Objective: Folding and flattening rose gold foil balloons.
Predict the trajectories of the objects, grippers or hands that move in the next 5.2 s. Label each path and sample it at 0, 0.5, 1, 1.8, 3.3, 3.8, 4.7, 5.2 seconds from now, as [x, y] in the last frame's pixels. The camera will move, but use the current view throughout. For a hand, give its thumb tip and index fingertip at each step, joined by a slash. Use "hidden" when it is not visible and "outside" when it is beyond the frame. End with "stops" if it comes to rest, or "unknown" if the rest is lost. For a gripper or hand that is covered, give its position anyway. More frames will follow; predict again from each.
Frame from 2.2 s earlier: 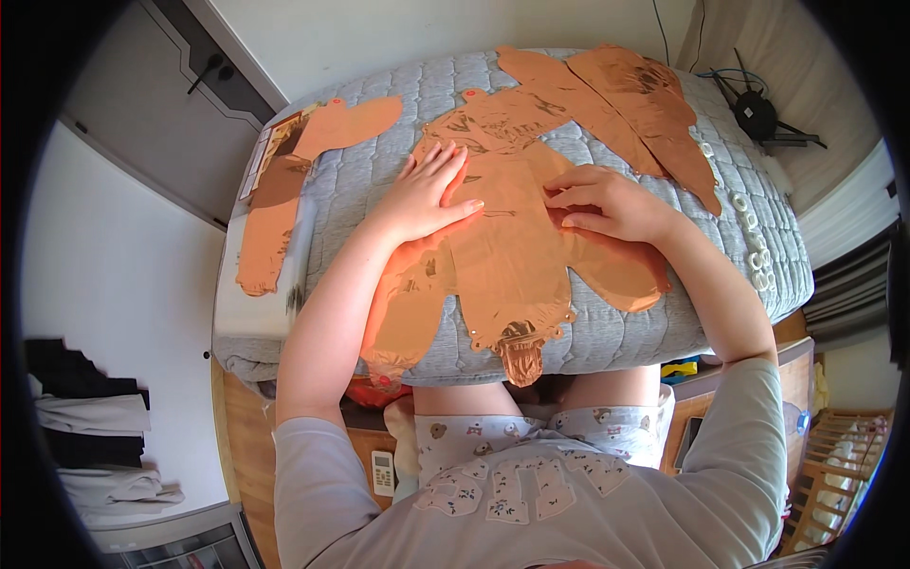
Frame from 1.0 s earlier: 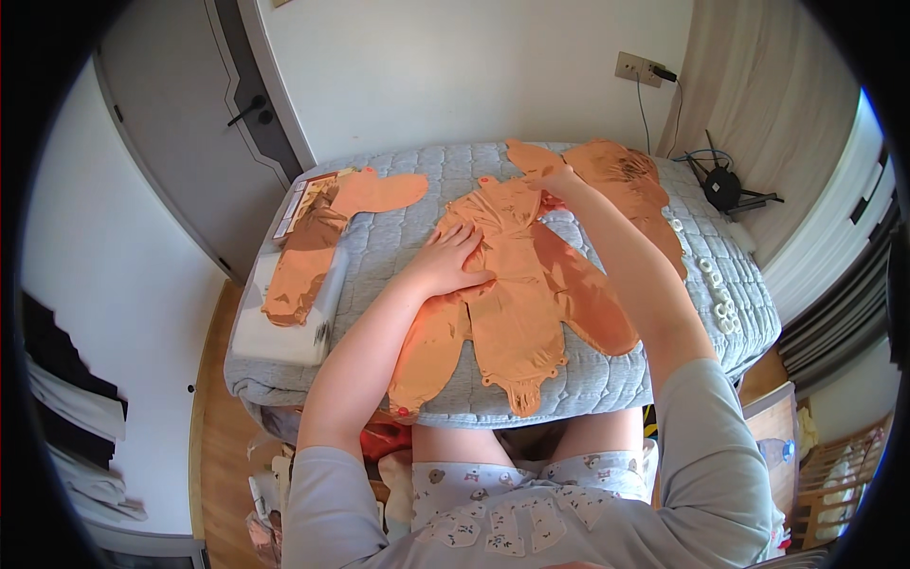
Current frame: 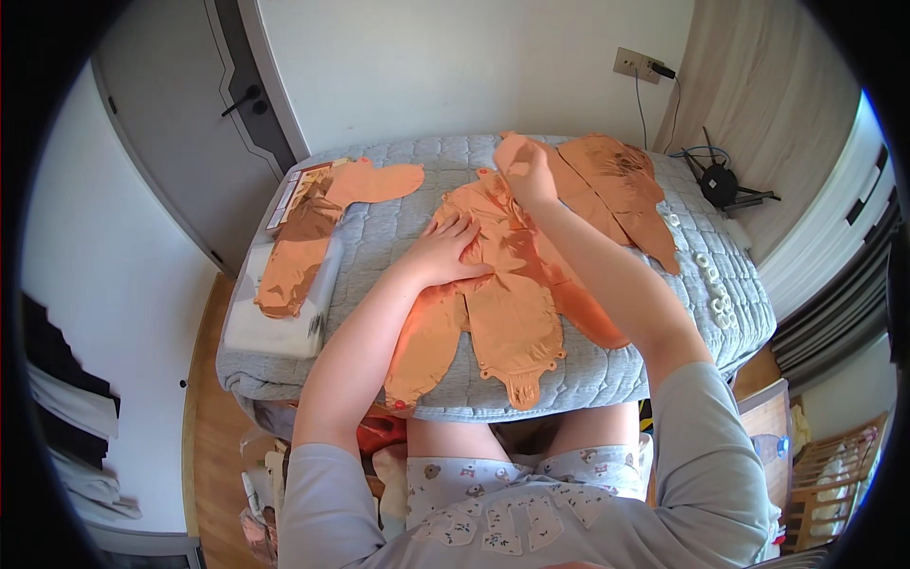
right hand: [506, 168]/[532, 143] [517, 175]/[518, 152] [580, 255]/[590, 253] [535, 243]/[531, 230] [537, 293]/[516, 260] [500, 348]/[485, 320] [514, 263]/[516, 230] [509, 264]/[512, 221]

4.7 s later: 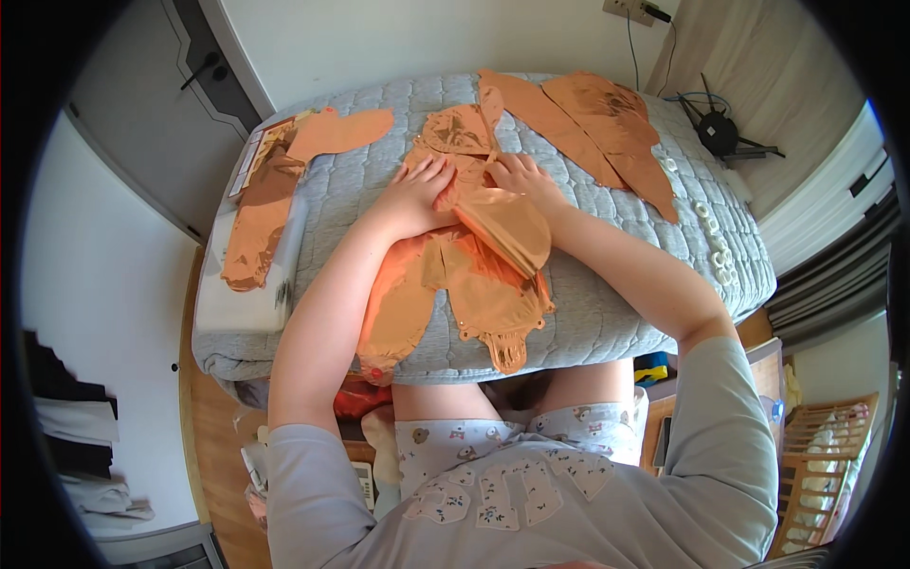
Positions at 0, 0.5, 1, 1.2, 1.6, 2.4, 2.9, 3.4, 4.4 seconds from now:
rose gold foil balloon with three lobes: [469, 236] [468, 239] [463, 236] [455, 233] [454, 224] [444, 232] [448, 230] [457, 240] [455, 232]
left hand: [456, 226]/[450, 163] [444, 230]/[446, 164] [447, 218]/[440, 159] [444, 187]/[429, 146] [439, 162]/[451, 140] [489, 147]/[479, 125] [486, 151]/[473, 113] [505, 151]/[505, 125] [464, 265]/[466, 257]

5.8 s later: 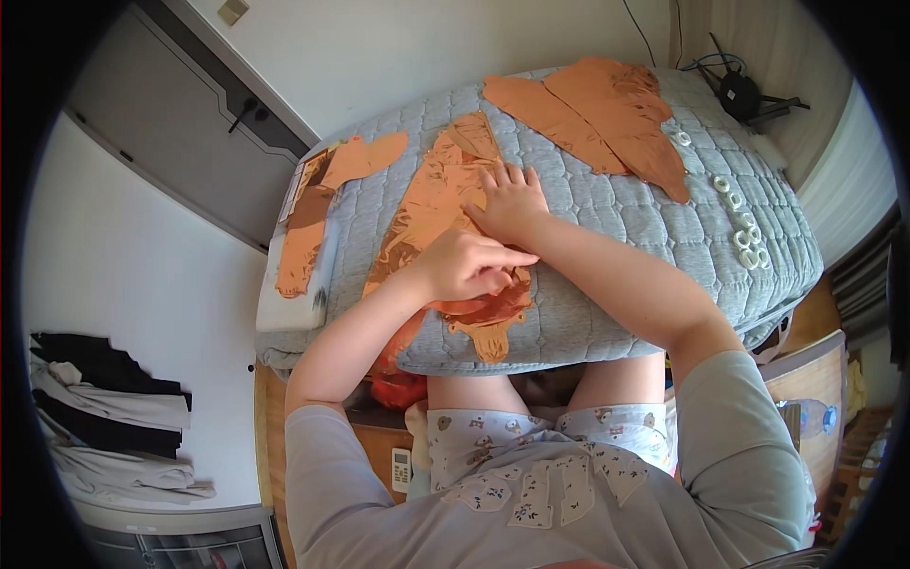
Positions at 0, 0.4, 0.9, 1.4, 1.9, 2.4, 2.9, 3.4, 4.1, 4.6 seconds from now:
rose gold foil balloon with three lobes: [452, 228] [464, 233] [470, 239] [466, 238] [458, 242] [451, 240] stops
left hand: [512, 264]/[528, 254] [496, 142]/[495, 133] [504, 152]/[490, 126] [498, 123]/[487, 109] [469, 230]/[463, 217] [436, 276]/[449, 276] [452, 268]/[464, 282] [438, 285]/[465, 279] [461, 293]/[470, 277] [457, 295]/[428, 242]

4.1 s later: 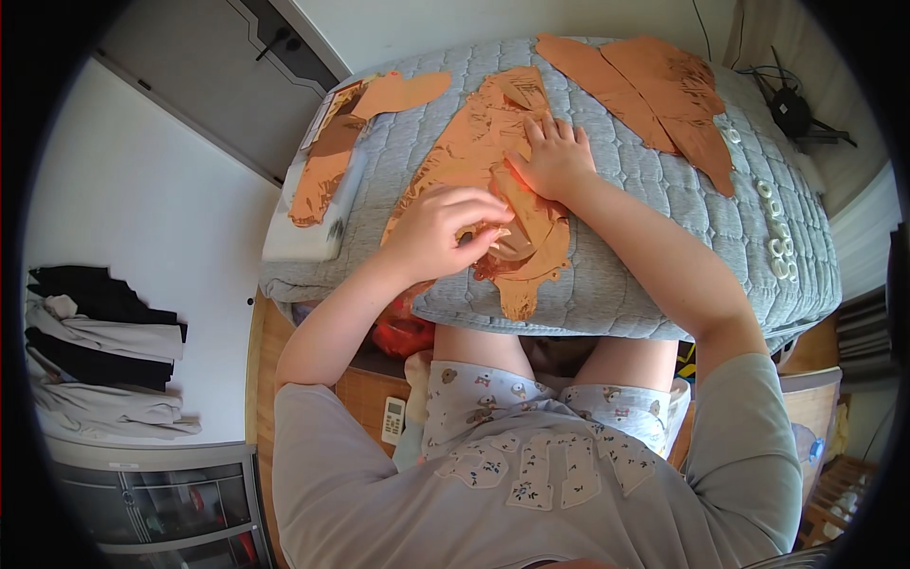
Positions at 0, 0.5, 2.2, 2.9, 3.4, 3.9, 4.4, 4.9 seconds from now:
left hand: [494, 240]/[507, 224] [487, 243]/[464, 184] [502, 255]/[515, 175] [506, 264]/[505, 158] [491, 264]/[492, 184] [484, 193]/[472, 139] [484, 185]/[475, 134] [486, 182]/[481, 129]

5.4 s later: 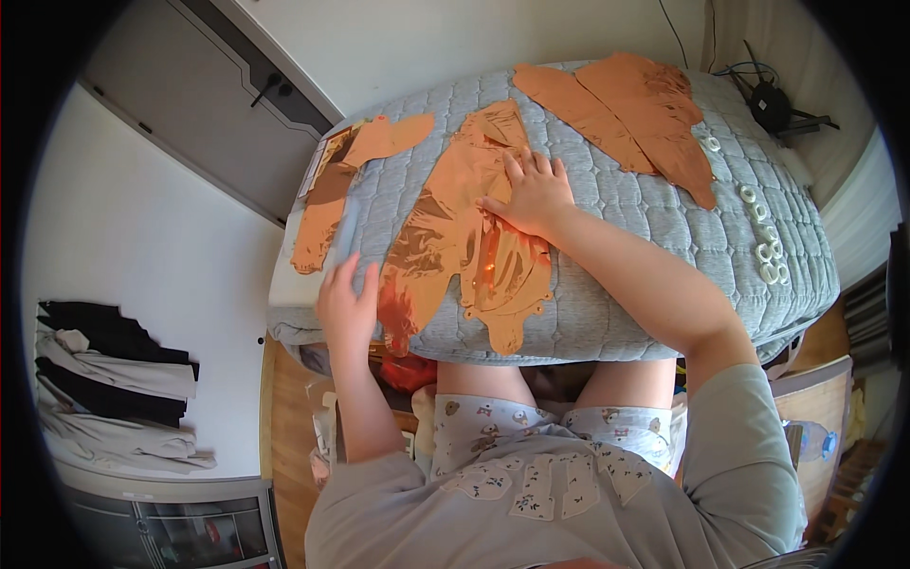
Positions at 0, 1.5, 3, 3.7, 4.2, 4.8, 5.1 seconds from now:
rose gold foil balloon with three lobes: [475, 223] [500, 226] [515, 230] [506, 226] stops
left hand: [381, 266]/[363, 254] [467, 209]/[462, 166] [499, 227]/[496, 180] [475, 183]/[475, 151] [469, 182]/[460, 151] [500, 207]/[501, 164] [506, 226]/[508, 178]
right hand: [482, 201]/[512, 151] [516, 186]/[508, 154] [500, 193]/[494, 180] [491, 297]/[469, 262] [493, 302]/[468, 266] [491, 303]/[462, 267] [503, 218]/[485, 203]

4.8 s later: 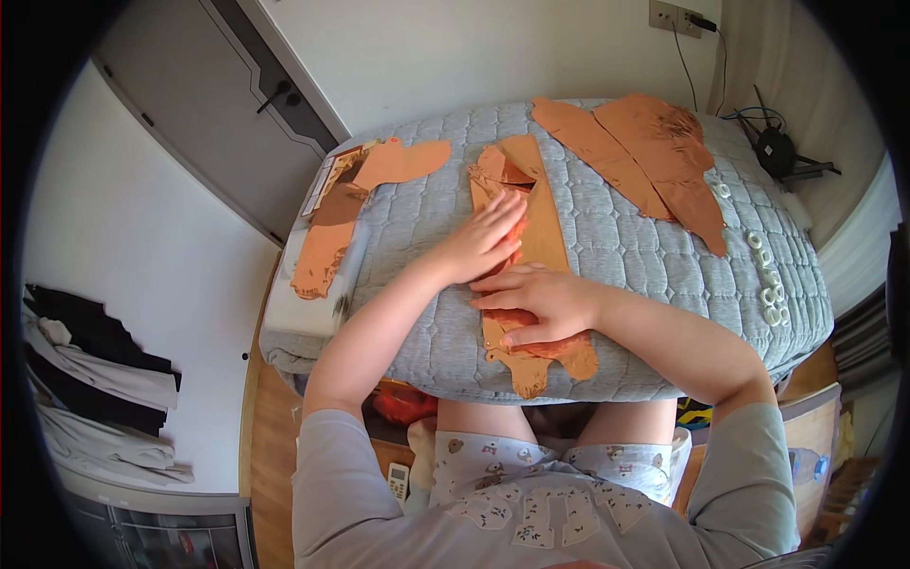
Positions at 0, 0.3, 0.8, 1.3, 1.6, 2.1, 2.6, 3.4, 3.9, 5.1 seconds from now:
left hand: [515, 243]/[518, 199] [519, 263]/[523, 213] [533, 264]/[537, 215] [539, 278]/[545, 215] unknown
right hand: [507, 343]/[477, 304] [525, 258]/[505, 240] [561, 226]/[552, 214] [601, 304]/[599, 269] [560, 313]/[550, 290] [549, 334]/[537, 309] [560, 302]/[554, 282] [557, 330]/[534, 235] [572, 350]/[530, 241] [712, 160]/[714, 146]

